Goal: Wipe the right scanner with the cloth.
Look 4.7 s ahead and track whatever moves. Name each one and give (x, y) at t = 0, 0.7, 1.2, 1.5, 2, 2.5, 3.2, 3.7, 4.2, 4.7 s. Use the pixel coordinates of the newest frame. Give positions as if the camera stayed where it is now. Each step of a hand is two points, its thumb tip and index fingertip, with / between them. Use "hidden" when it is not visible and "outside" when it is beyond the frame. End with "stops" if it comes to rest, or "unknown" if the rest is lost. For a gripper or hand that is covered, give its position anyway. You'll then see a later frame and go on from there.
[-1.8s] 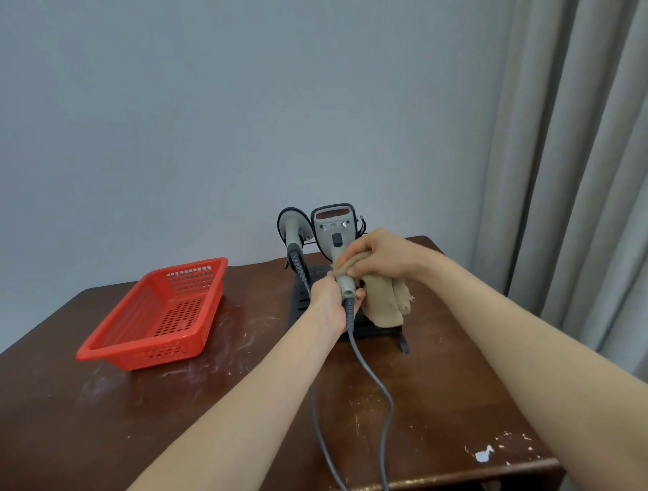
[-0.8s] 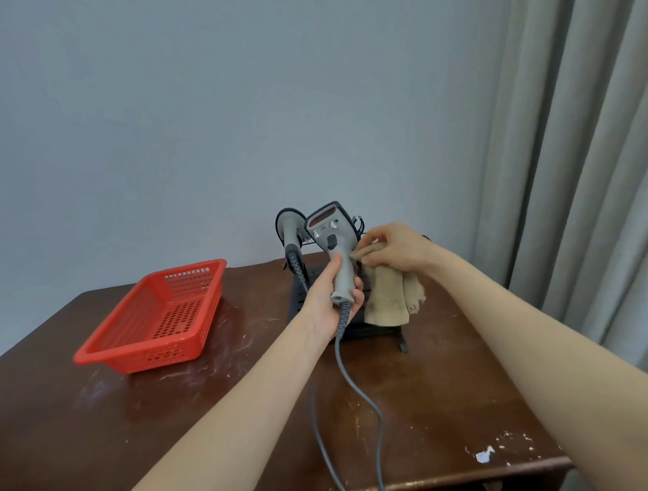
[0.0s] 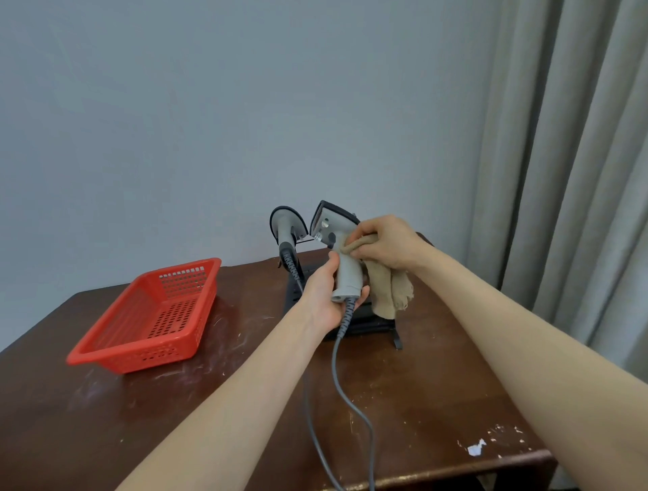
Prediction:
beige frayed cloth: (386, 278) (384, 289) (382, 286) (387, 295) (372, 257) (384, 276) (385, 294) (387, 290) (385, 288) (387, 295)
right hand: (353, 252)/(346, 247) (351, 264)/(346, 258) (351, 263)/(346, 257) (367, 274)/(359, 271) (356, 228)/(350, 215) (351, 245)/(344, 242) (341, 277)/(334, 275) (350, 265)/(348, 261) (352, 268)/(348, 265) (344, 279)/(339, 274)

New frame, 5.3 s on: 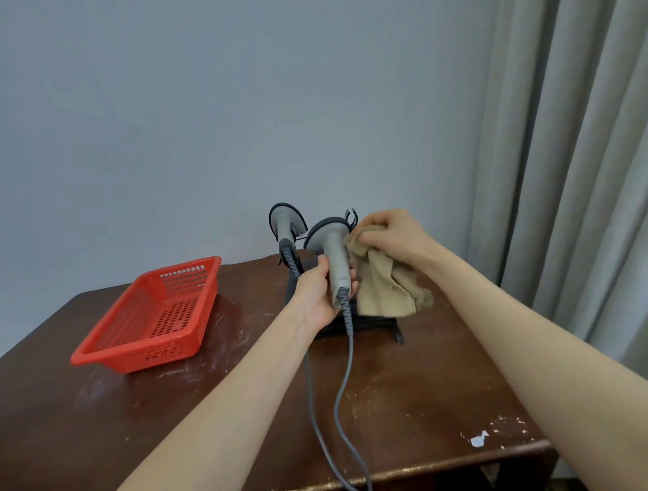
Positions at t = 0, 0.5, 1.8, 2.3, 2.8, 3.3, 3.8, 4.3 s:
gray corded barcode scanner: (335, 254) (334, 246) (336, 245) (338, 243) (340, 241) (333, 236) (333, 248) (355, 258)
beige frayed cloth: (384, 277) (390, 289) (383, 288) (379, 277) (383, 265) (377, 284) (387, 267) (392, 256)
left hand: (326, 254)/(350, 264) (346, 246)/(351, 258) (324, 248)/(347, 260) (331, 248)/(354, 254) (328, 249)/(356, 254) (319, 249)/(347, 255) (324, 264)/(351, 267) (348, 257)/(368, 263)
right hand: (361, 241)/(349, 236) (374, 248)/(366, 249) (370, 248)/(361, 248) (352, 245)/(337, 242) (373, 224)/(362, 222) (348, 272)/(334, 271) (380, 226)/(370, 222) (378, 222)/(371, 212)

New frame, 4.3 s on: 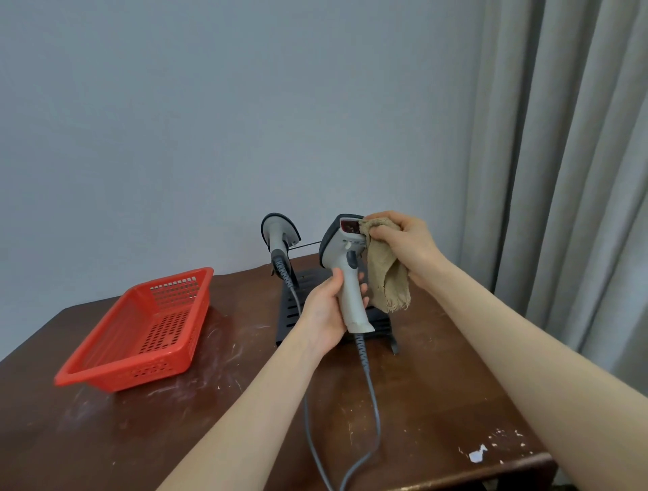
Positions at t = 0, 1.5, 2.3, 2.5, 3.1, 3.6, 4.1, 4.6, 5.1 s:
beige frayed cloth: (386, 266) (383, 276) (386, 277) (416, 281) (405, 276) (395, 251) (405, 281) (389, 279) (377, 274)
left hand: (342, 268)/(361, 273) (344, 265)/(360, 282) (337, 264)/(352, 280) (329, 262)/(349, 283) (333, 262)/(353, 283) (334, 262)/(352, 281) (338, 261)/(353, 275) stops
right hand: (371, 232)/(363, 222) (354, 228)/(349, 235) (378, 230)/(372, 229) (397, 245)/(392, 243) (382, 230)/(394, 242) (389, 204)/(383, 211) (377, 231)/(360, 227) (370, 231)/(351, 223) (358, 229)/(338, 220)

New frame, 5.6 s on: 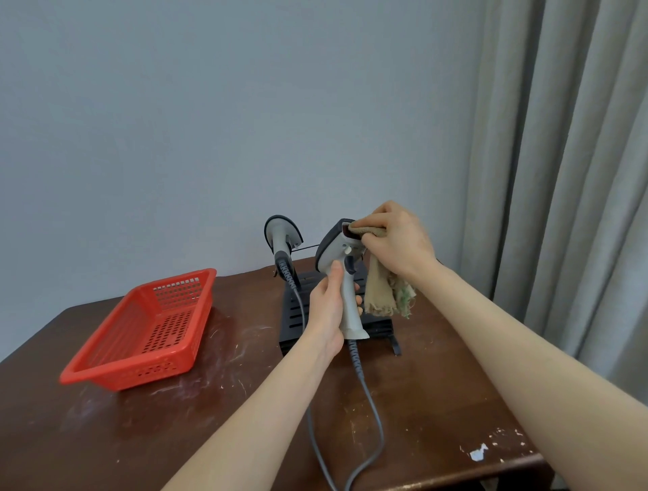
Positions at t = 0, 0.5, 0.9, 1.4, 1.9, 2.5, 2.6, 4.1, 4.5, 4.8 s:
beige frayed cloth: (384, 275) (395, 276) (386, 275) (397, 278) (385, 279) (398, 285) (401, 284) (400, 274) (402, 277) (409, 272)
right hand: (368, 229)/(349, 223) (364, 231)/(351, 236) (363, 229)/(346, 234) (383, 230)/(374, 220) (369, 229)/(354, 225) (382, 233)/(368, 231) (379, 231)/(370, 227) (370, 233)/(352, 238) (371, 234)/(352, 239) (402, 239)/(375, 233)

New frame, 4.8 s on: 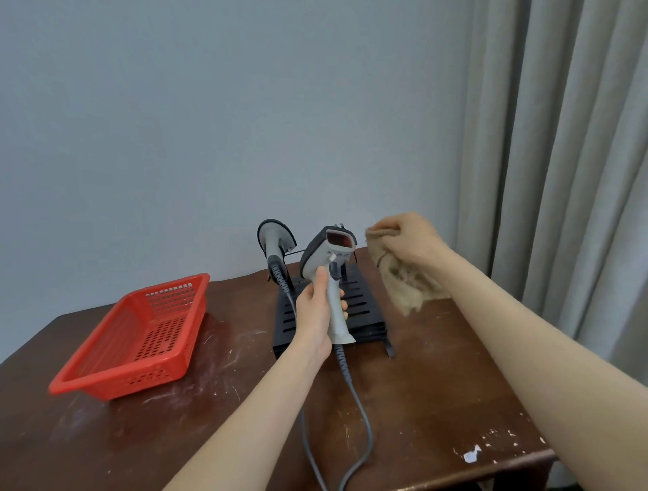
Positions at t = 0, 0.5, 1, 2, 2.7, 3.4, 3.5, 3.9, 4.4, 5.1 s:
beige frayed cloth: (401, 274) (388, 281) (385, 284) (406, 282) (398, 279) (384, 279) (384, 278) (406, 281) (404, 283) (381, 280)
right hand: (394, 241)/(367, 236) (368, 235)/(349, 232) (359, 240)/(339, 237) (388, 242)/(375, 242) (371, 233)/(368, 228) (353, 230)/(349, 228) (349, 232)/(344, 230) (369, 243)/(356, 242) (385, 235)/(377, 226) (362, 233)/(352, 237)

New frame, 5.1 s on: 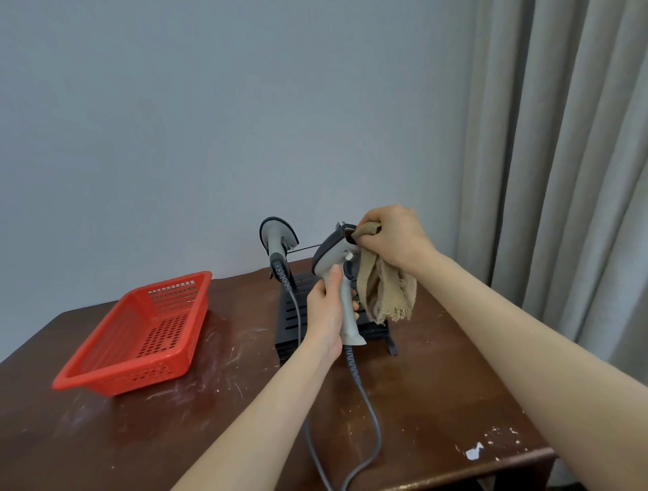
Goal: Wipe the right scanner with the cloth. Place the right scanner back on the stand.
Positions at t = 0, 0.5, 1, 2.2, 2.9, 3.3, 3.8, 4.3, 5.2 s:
gray corded barcode scanner: (344, 277) (344, 279) (346, 278) (344, 280) (345, 277) (333, 267) (335, 232) (337, 197) (348, 202)
beige frayed cloth: (384, 277) (417, 282) (398, 281) (394, 280) (397, 275) (424, 302) (419, 329) stops
left hand: (337, 265)/(348, 279) (336, 267)/(347, 282) (337, 264)/(348, 280) (337, 267)/(348, 282) (339, 266)/(350, 280) (330, 256)/(341, 274) (337, 233)/(339, 237) (333, 206)/(334, 199) (352, 265)/(327, 252)
right hand: (365, 231)/(355, 234) (398, 237)/(383, 239) (380, 232)/(366, 225) (363, 235)/(365, 229) (357, 230)/(353, 229) (396, 260)/(389, 262) (357, 235)/(363, 228) (319, 208)/(333, 226) (342, 214)/(347, 214)

